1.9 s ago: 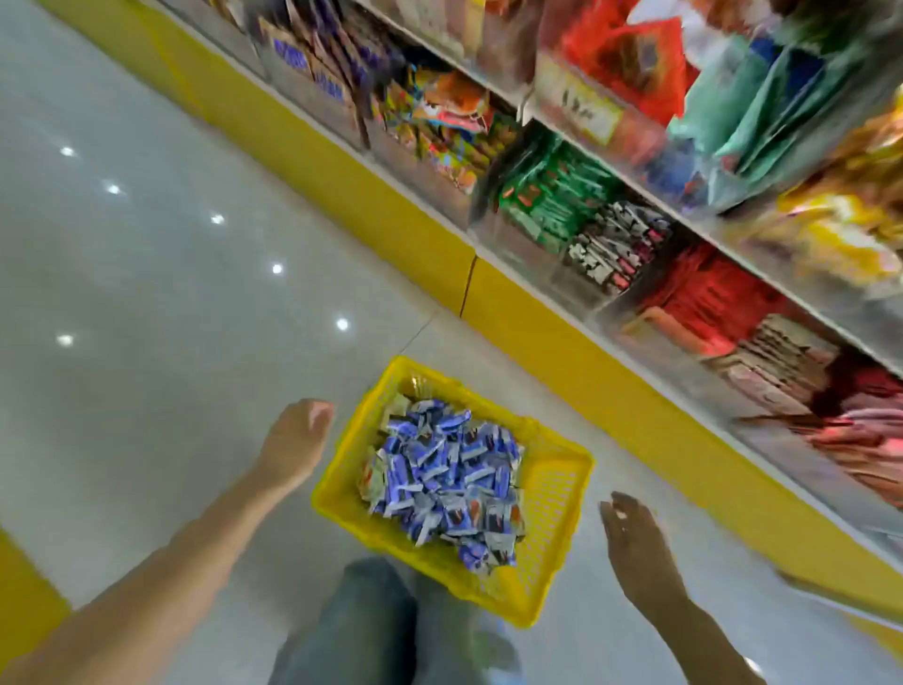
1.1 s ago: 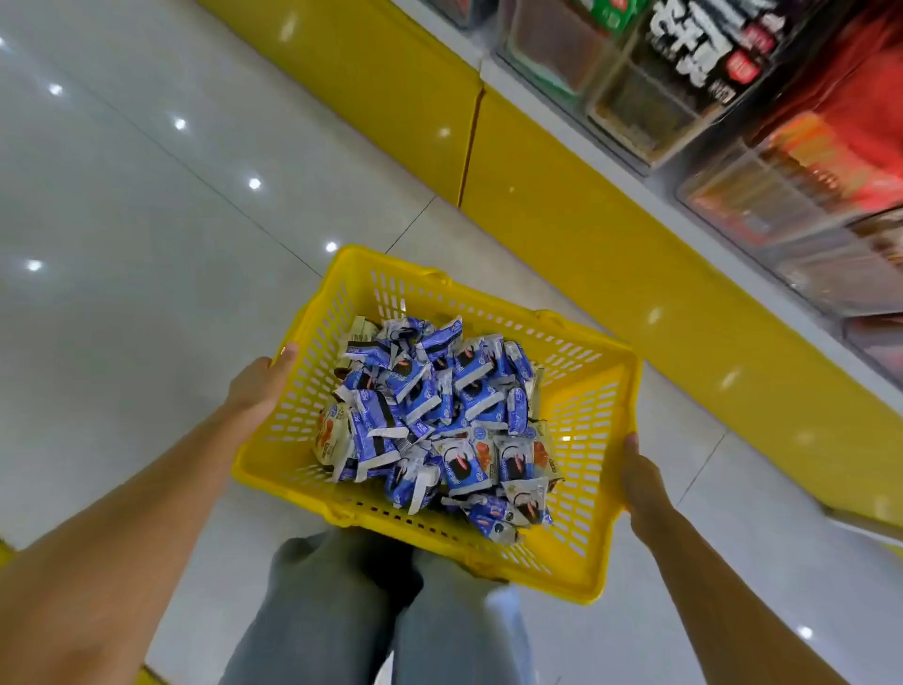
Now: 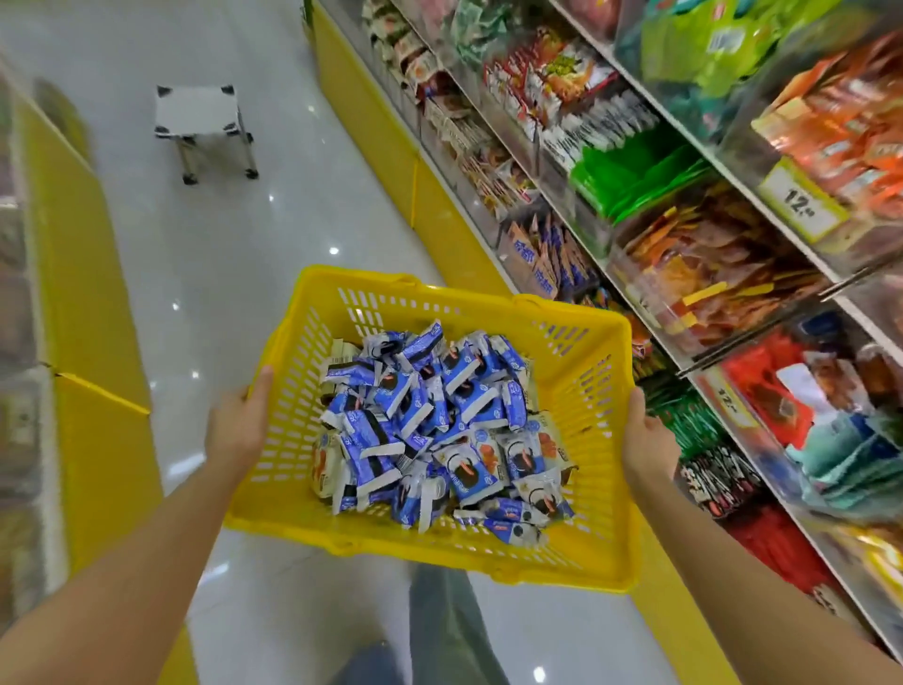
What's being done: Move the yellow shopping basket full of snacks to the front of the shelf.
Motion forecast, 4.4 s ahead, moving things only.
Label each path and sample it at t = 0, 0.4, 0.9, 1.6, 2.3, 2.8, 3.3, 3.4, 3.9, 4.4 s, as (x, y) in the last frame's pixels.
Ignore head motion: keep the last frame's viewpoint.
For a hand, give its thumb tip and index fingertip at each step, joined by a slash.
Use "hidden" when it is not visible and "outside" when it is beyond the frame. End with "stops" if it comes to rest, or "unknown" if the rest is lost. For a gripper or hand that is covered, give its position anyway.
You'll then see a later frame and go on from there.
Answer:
yellow shopping basket: (442, 428) (392, 261) (307, 115) outside outside outside outside outside outside outside
left hand: (267, 362)/(277, 401) (219, 223)/(238, 268) (148, 82)/(171, 140) outside/(152, 6) outside outside outside outside outside outside
right hand: (638, 389)/(622, 437) (558, 209)/(554, 256) (449, 62)/(450, 113) outside outside outside outside outside outside outside/(300, 15)

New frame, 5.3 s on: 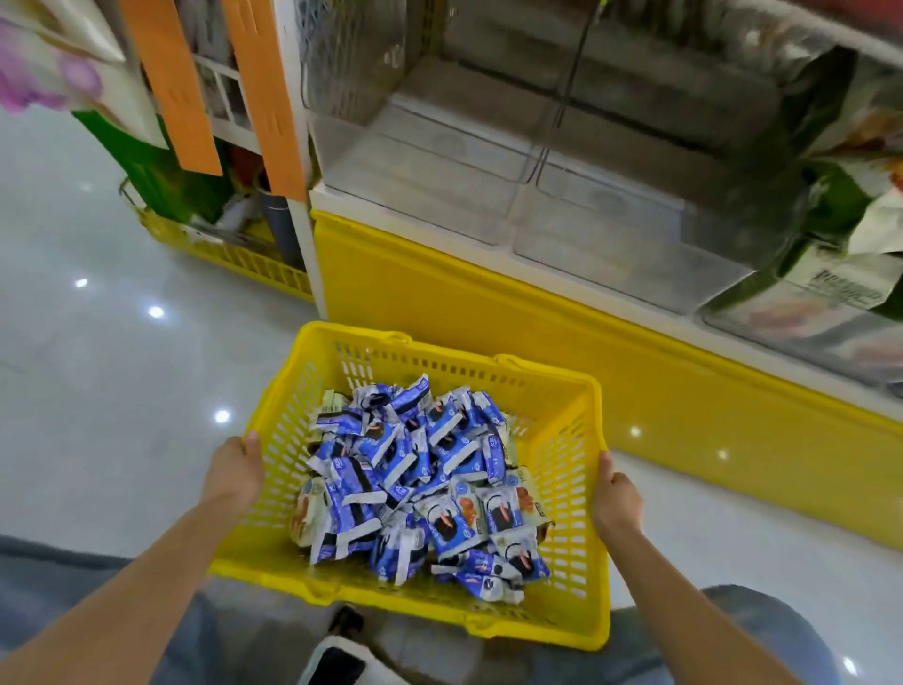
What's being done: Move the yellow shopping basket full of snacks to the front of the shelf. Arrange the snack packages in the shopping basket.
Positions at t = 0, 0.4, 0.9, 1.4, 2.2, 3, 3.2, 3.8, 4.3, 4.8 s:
blue and white snack packet: (444, 524) (444, 524) (444, 524) (443, 528) (390, 464) (335, 469) (339, 473) (348, 481) (380, 478) (470, 418)
blue and white snack packet: hidden hidden hidden hidden hidden (399, 544) (407, 545) (472, 423) hidden hidden
blue and white snack packet: hidden hidden hidden hidden hidden hidden hidden hidden (422, 465) (532, 421)
left hand: (250, 434)/(242, 461) (251, 453)/(245, 466) (346, 473)/(347, 446) (372, 507)/(366, 451) (340, 435)/(351, 443) (341, 439)/(333, 439) (349, 445)/(343, 446) (358, 449)/(354, 458) (383, 452)/(372, 455) (464, 417)/(463, 399)
right hand: (607, 453)/(595, 486) (603, 491)/(597, 496) (506, 519)/(515, 477) (434, 536)/(459, 508) (383, 458)/(401, 431) (379, 553)/(410, 537) (402, 542)/(420, 532) (461, 421)/(498, 394) (400, 475)/(423, 460) (534, 430)/(546, 423)

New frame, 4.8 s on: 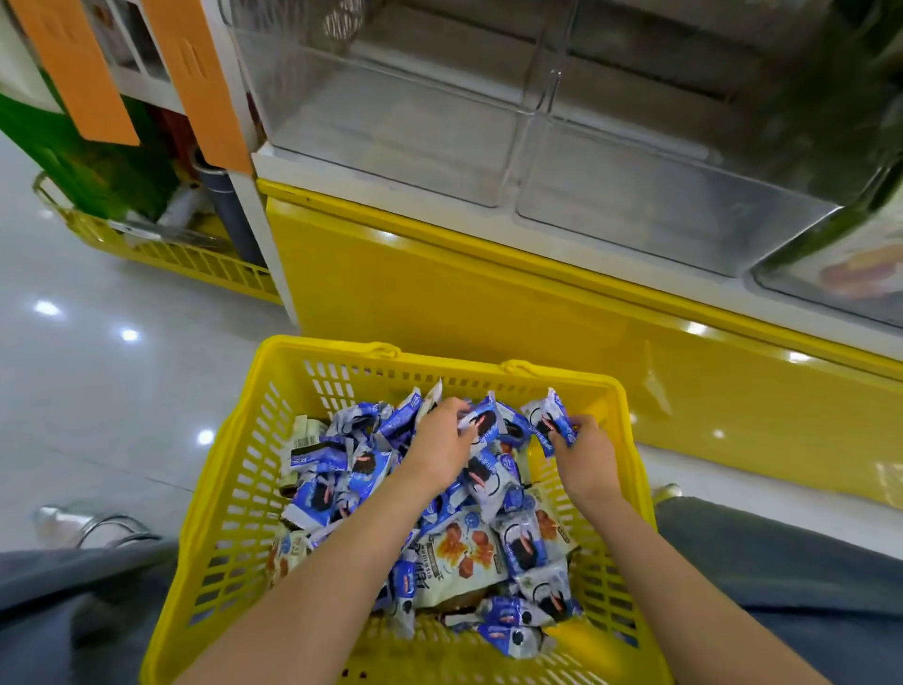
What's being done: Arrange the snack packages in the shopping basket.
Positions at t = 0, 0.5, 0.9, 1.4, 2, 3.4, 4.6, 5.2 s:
blue and white snack packet: hidden hidden (338, 565) (351, 496) (271, 462) (480, 427) hidden hidden
blue and white snack packet: hidden hidden hidden (319, 597) (349, 582) (550, 438) (559, 460) (559, 460)
blue and white snack packet: hidden hidden hidden hidden hidden hidden (319, 485) (305, 514)
left hand: (470, 424)/(467, 401) (326, 416)/(332, 384) (221, 482)/(223, 495) (342, 498)/(336, 453) (282, 466)/(279, 452) (478, 435)/(463, 413) (213, 461)/(221, 488) (333, 531)/(331, 495)
right hand: (554, 432)/(567, 421) (469, 439)/(472, 409) (312, 592)/(343, 529) (335, 475)/(346, 479) (347, 596)/(335, 538) (549, 420)/(572, 440) (287, 506)/(328, 462) (310, 485)/(317, 512)

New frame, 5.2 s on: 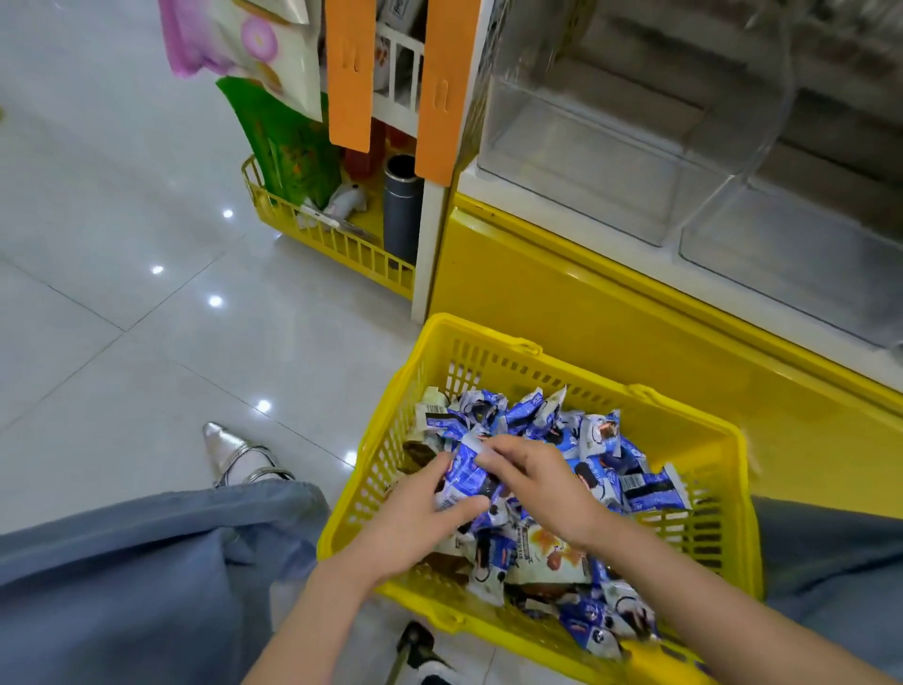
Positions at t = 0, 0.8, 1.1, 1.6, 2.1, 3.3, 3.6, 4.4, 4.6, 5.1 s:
blue and white snack packet: (466, 473) (423, 486) (434, 489) (441, 498) (458, 504) hidden hidden hidden hidden hidden
blue and white snack packet: hidden (507, 476) (453, 497) (413, 470) (430, 471) (659, 474) stops
blue and white snack packet: hidden hidden hidden hidden hidden (525, 476) (516, 474) (459, 458) (428, 457) (436, 490)
blue and white snack packet: (491, 565) (491, 565) (491, 565) (491, 565) (491, 565) (491, 565) (491, 565) (491, 565) (491, 564) (485, 514)
left hand: (489, 493)/(487, 463) (434, 482)/(425, 467) (461, 473)/(471, 484) (443, 462)/(419, 451) (464, 466)/(443, 451) (384, 426)/(385, 402) (369, 434)/(367, 419) (461, 457)/(466, 455) (433, 453)/(427, 442) (431, 470)/(434, 472)
right hand: (474, 450)/(475, 474) (510, 482)/(526, 471) (464, 498)/(469, 502) (481, 447)/(517, 439) (496, 484)/(514, 447) (540, 501)/(551, 461) (509, 487)/(535, 477) (485, 483)/(478, 469) (492, 541)/(505, 539) (508, 502)/(505, 476)

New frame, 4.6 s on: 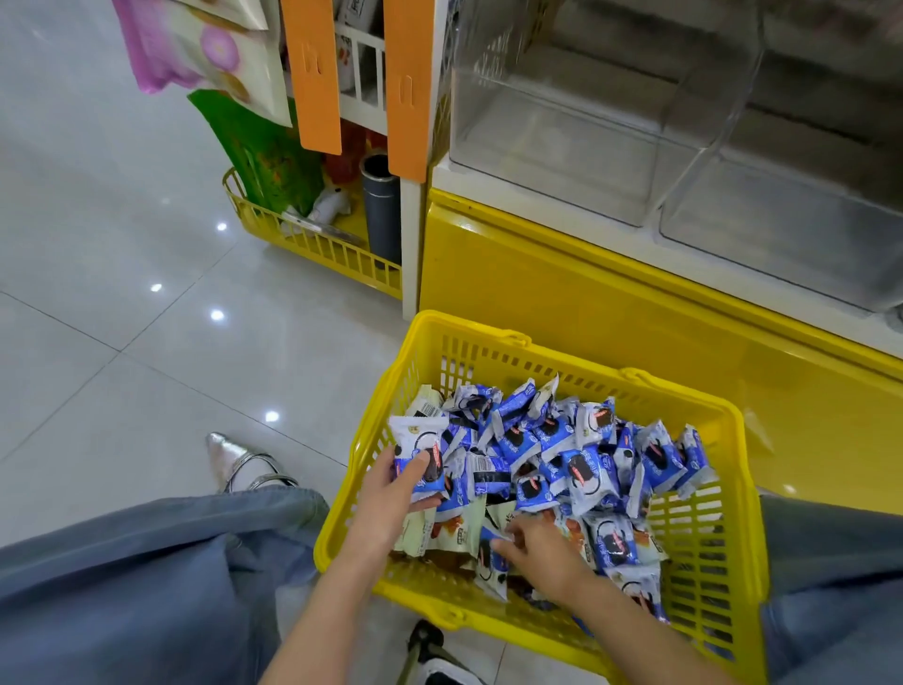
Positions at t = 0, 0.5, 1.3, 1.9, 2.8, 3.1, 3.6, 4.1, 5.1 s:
blue and white snack packet: (420, 455) (431, 488) (386, 438) (408, 448) (319, 397) (316, 389) (457, 414) (636, 414) hidden
blue and white snack packet: (494, 558) (482, 508) (396, 444) (418, 457) (333, 402) (329, 395) (468, 421) (643, 422) hidden
blue and white snack packet: hidden hidden (452, 475) (483, 429) (349, 404) (345, 396) (483, 432) (656, 428) hidden
blue and white snack packet: hidden (432, 424) (432, 424) (434, 424) (436, 423) (437, 408) (539, 416) (682, 431) hidden
left hand: (425, 451)/(419, 440) (425, 468)/(428, 470) (413, 435)/(400, 424) (437, 443)/(416, 426) (368, 397)/(348, 379) (365, 389)/(346, 372) (508, 423)/(467, 390) (673, 435)/(615, 403) (373, 393)/(375, 430)
right hand: (493, 535)/(506, 532) (504, 494)/(501, 469) (442, 491)/(454, 507) (494, 441)/(486, 422) (421, 432)/(448, 403) (421, 414)/(446, 394) (525, 416)/(533, 403) (694, 421)/(693, 415) (523, 410)/(504, 379)

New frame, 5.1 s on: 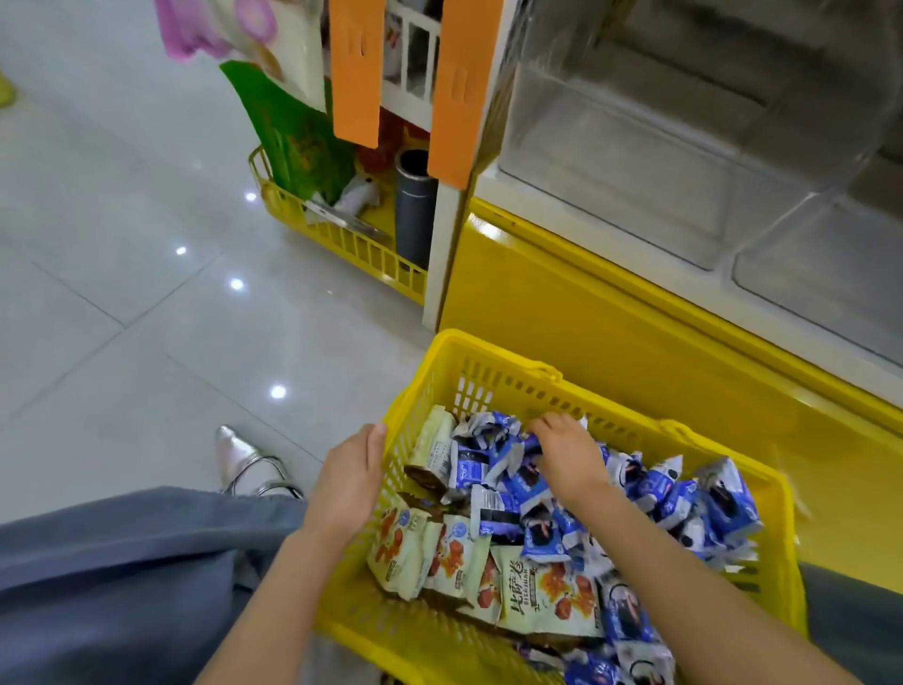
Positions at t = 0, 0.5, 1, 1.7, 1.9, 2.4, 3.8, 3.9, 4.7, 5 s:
blue and white snack packet: (529, 449) (495, 447) (449, 460) (448, 480) (467, 478) (433, 467) (662, 525) (665, 564) hidden hidden
blue and white snack packet: hidden hidden (562, 447) (514, 510) (496, 517) (440, 460) (666, 516) (672, 558) hidden hidden
blue and white snack packet: hidden hidden hidden hidden hidden (500, 442) (725, 536) (734, 553) hidden hidden
left hand: (382, 420)/(380, 462) (480, 437)/(481, 426) (459, 455)/(456, 440) (450, 474)/(434, 452) (475, 472)/(480, 478) (463, 470)/(450, 446) (692, 548)/(660, 511) (699, 593)/(645, 522) (549, 468)/(554, 437) (389, 442)/(382, 423)
right hand: (542, 448)/(525, 411) (501, 440)/(516, 459) (555, 432)/(591, 423) (525, 509)/(529, 497) (516, 506)/(506, 499) (499, 462)/(499, 407) (705, 517)/(723, 482) (718, 543)/(739, 499) (639, 524)/(633, 487) (527, 487)/(531, 446)

